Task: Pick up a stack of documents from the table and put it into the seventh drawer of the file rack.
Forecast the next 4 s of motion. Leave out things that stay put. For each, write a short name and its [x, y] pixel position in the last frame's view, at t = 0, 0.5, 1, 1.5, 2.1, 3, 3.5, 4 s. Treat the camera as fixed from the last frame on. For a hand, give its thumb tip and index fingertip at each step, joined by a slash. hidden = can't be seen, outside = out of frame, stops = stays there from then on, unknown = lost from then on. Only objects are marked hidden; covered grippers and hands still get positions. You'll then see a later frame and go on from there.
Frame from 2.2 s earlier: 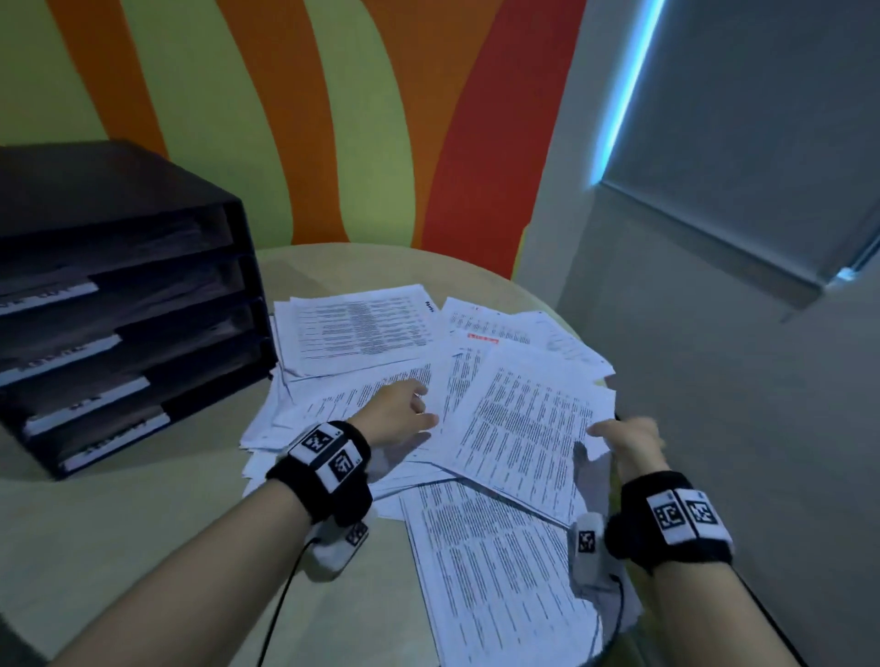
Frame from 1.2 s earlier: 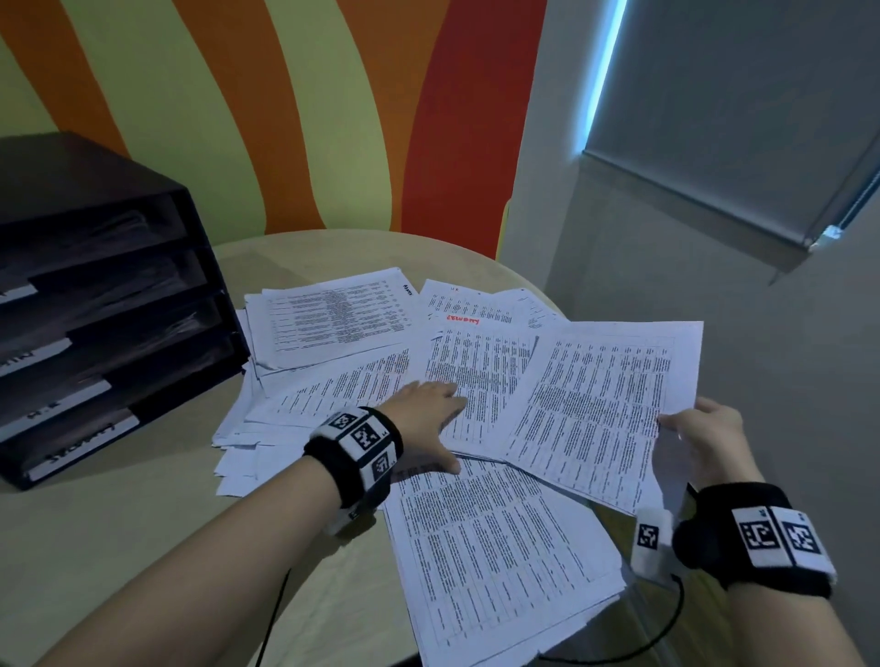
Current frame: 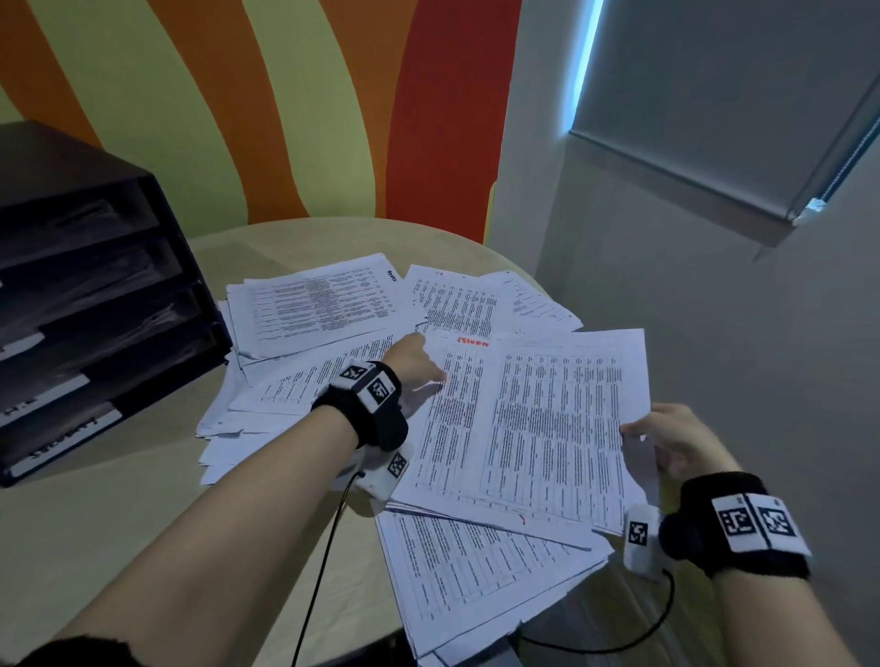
stack of printed documents marked "Security": [561, 424] [533, 425] [566, 388] [594, 410] [614, 407] [539, 387] [650, 339] [647, 339]
left hand: [444, 376]/[423, 349] [440, 386]/[441, 369] [414, 334]/[413, 333] [444, 342]/[431, 332] [430, 362]/[425, 356] [455, 319]/[453, 308] [445, 378]/[414, 333] [434, 376]/[424, 362]
right hand: [630, 436]/[625, 427] [595, 432]/[596, 417] [619, 400]/[613, 388] [654, 407]/[651, 394] [679, 406]/[682, 391] [627, 344]/[611, 354] [705, 359]/[715, 341] [707, 359]/[719, 341]

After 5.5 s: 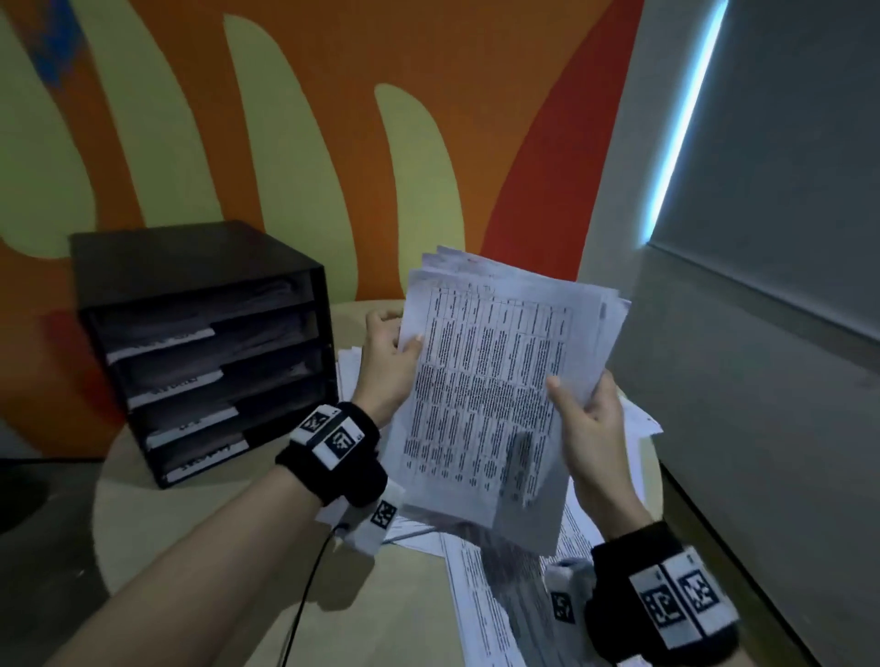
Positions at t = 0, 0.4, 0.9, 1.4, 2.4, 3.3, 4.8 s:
stack of printed documents marked "Security": [492, 396] [414, 358] [363, 380] [382, 321] [340, 480] [307, 432] [247, 432]
left hand: [417, 331]/[402, 313] [347, 302]/[339, 282] [348, 299]/[357, 304] [253, 327]/[244, 303] [121, 327]/[116, 291] [129, 338]/[121, 297] [134, 346]/[122, 298]
right hand: [557, 372]/[560, 355] [478, 330]/[485, 307] [418, 333]/[433, 263] [460, 322]/[453, 307] [424, 453]/[416, 453] [373, 445]/[378, 440] [251, 424]/[255, 422]

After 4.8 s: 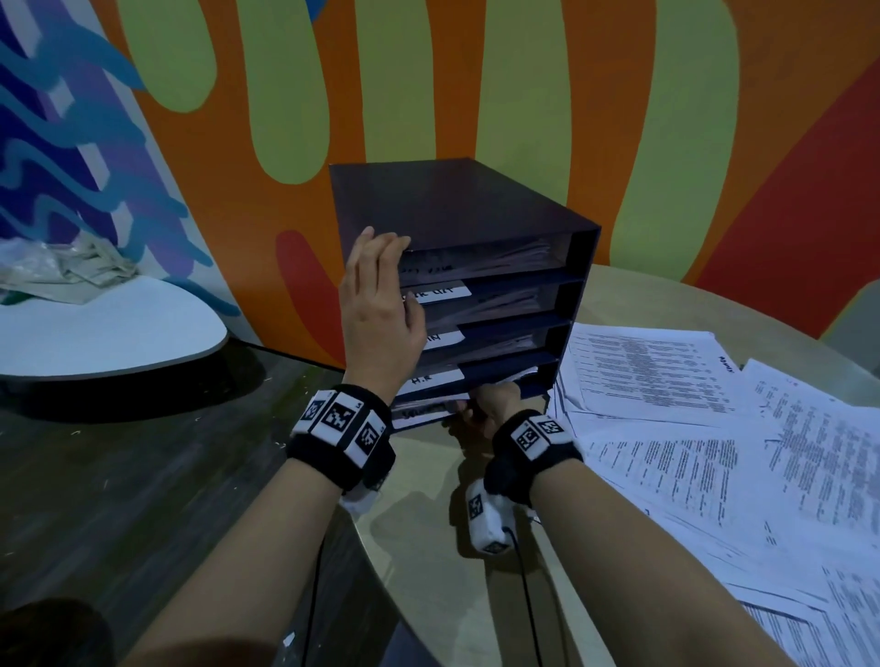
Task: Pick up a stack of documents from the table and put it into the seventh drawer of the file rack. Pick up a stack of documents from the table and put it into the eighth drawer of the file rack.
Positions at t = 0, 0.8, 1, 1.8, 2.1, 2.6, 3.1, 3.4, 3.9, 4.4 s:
stack of printed documents marked "Admin": [649, 371] [649, 371] [649, 371] [661, 366] [692, 384] [813, 524] [796, 492] [869, 548] [878, 559] outside
left hand: [403, 295]/[402, 242] [449, 285]/[429, 242] [590, 337]/[591, 291] [618, 409]/[615, 406] [656, 428]/[659, 433] [800, 495]/[771, 449] [720, 414]/[724, 424] [652, 460]/[616, 390] [637, 435]/[638, 442] [686, 472]/[631, 391]
right hand: [471, 388]/[472, 386] [611, 390]/[616, 395] [726, 439]/[752, 443] [724, 523]/[801, 496] [751, 493]/[790, 527] [875, 548]/outside [861, 522]/[878, 523] outside outside outside

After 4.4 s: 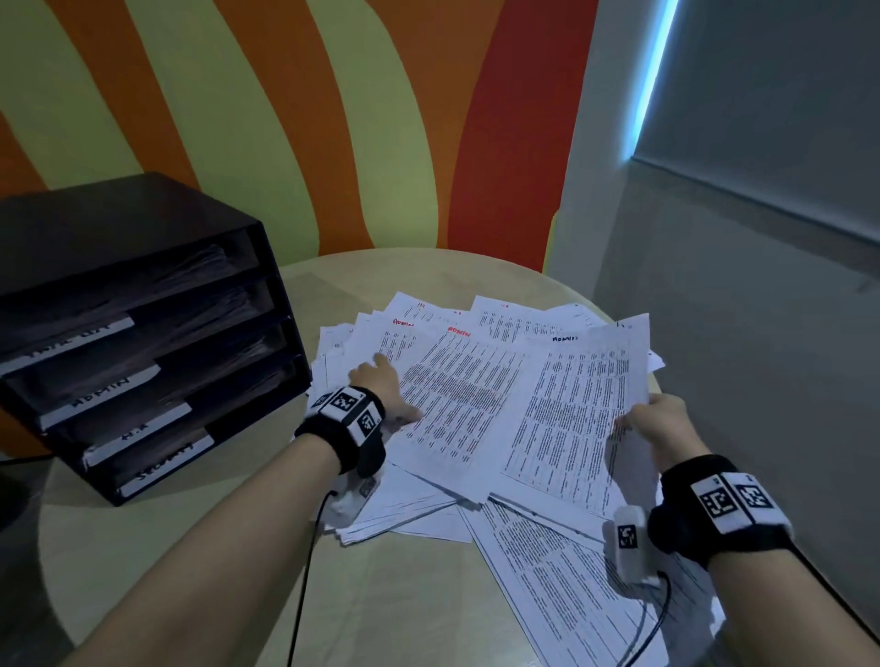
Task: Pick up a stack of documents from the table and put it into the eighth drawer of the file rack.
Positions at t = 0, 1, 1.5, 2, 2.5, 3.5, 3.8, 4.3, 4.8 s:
stack of printed documents marked "Admin": [571, 419] [483, 408] [516, 428] [511, 433] [524, 409] [481, 333] [504, 361] [514, 418] [515, 423]
left hand: [425, 412]/[373, 360] [404, 396]/[427, 378] [391, 410]/[348, 377] [368, 372]/[370, 370] [359, 318]/[364, 315] [422, 308]/[396, 285] [386, 374]/[338, 346] [371, 423]/[315, 374] [384, 379]/[335, 344]
right hand: [631, 427]/[620, 422] [555, 390]/[563, 398] [603, 419]/[595, 415] [566, 435]/[597, 426] [572, 411]/[581, 409] [524, 343]/[542, 310] [566, 368]/[562, 355] [592, 436]/[582, 425] [592, 438]/[587, 427]

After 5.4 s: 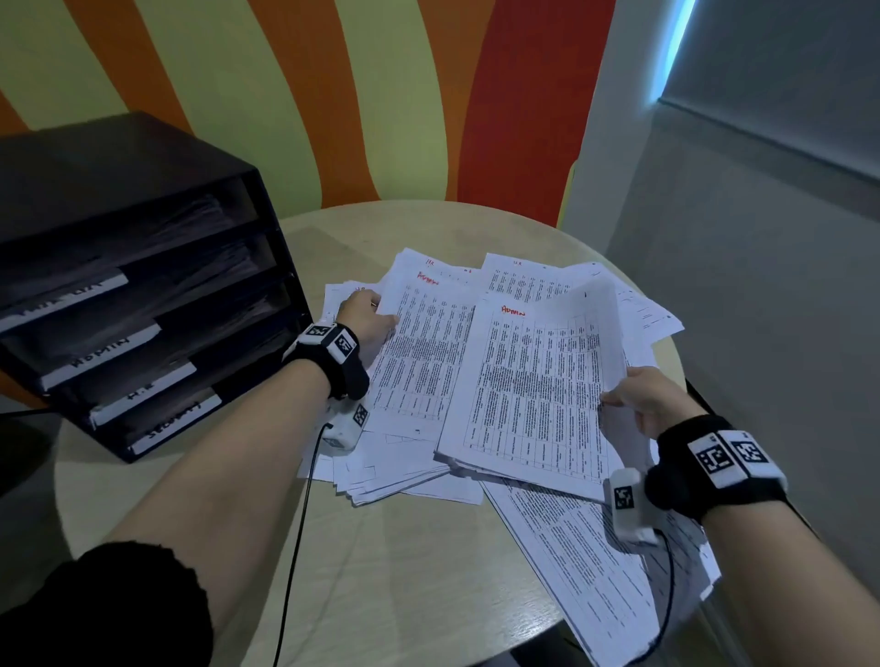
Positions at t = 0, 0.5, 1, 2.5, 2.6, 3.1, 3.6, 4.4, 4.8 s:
stack of printed documents marked "Admin": [529, 389] [532, 388] [531, 385] [521, 378] [514, 327] [466, 303] [415, 391] [412, 400] [390, 354]
stack of printed sheets with a faint heading: [594, 553] [594, 553] [594, 553] [594, 553] [594, 553] [594, 553] [592, 516] [645, 413] [547, 419]
left hand: [392, 322]/[379, 318] [382, 292]/[352, 266] [331, 234]/[333, 203] [444, 312]/[403, 292] [455, 287]/[431, 258] [402, 287]/[398, 289] [346, 373]/[353, 363] [341, 383]/[350, 381] [321, 315]/[337, 303]
right hand: [609, 403]/[607, 394] [609, 400]/[610, 391] [617, 398]/[604, 393] [597, 371]/[580, 351] [589, 324]/[576, 302] [545, 348]/[556, 312] [586, 448]/[619, 423] [744, 390]/[724, 376] [587, 312]/[638, 278]

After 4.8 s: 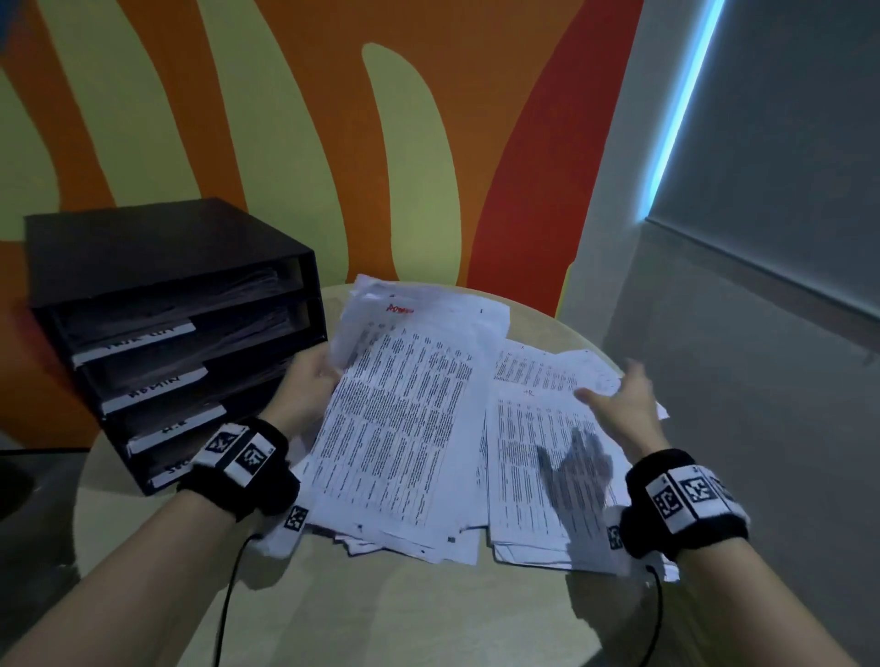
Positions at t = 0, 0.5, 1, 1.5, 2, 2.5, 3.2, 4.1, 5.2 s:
stack of printed documents marked "Admin": [401, 413] [397, 393] [386, 395] [383, 390] [409, 373] [388, 387] [322, 389] [292, 366] [248, 340]
left hand: [346, 373]/[362, 363] [341, 320]/[331, 280] [291, 376]/[283, 350] [284, 369]/[278, 346] [220, 354]/[202, 304] [65, 308]/[91, 283] [72, 316]/[92, 284] [78, 324]/[98, 290] [83, 326]/[96, 290]
right hand: [576, 390]/[621, 366] [486, 352]/[486, 358] [462, 389]/[464, 361] [465, 392]/[468, 357] [476, 382]/[471, 373] [459, 390]/[455, 373] [395, 408]/[385, 391] [367, 384]/[368, 371] [211, 360]/[231, 352]

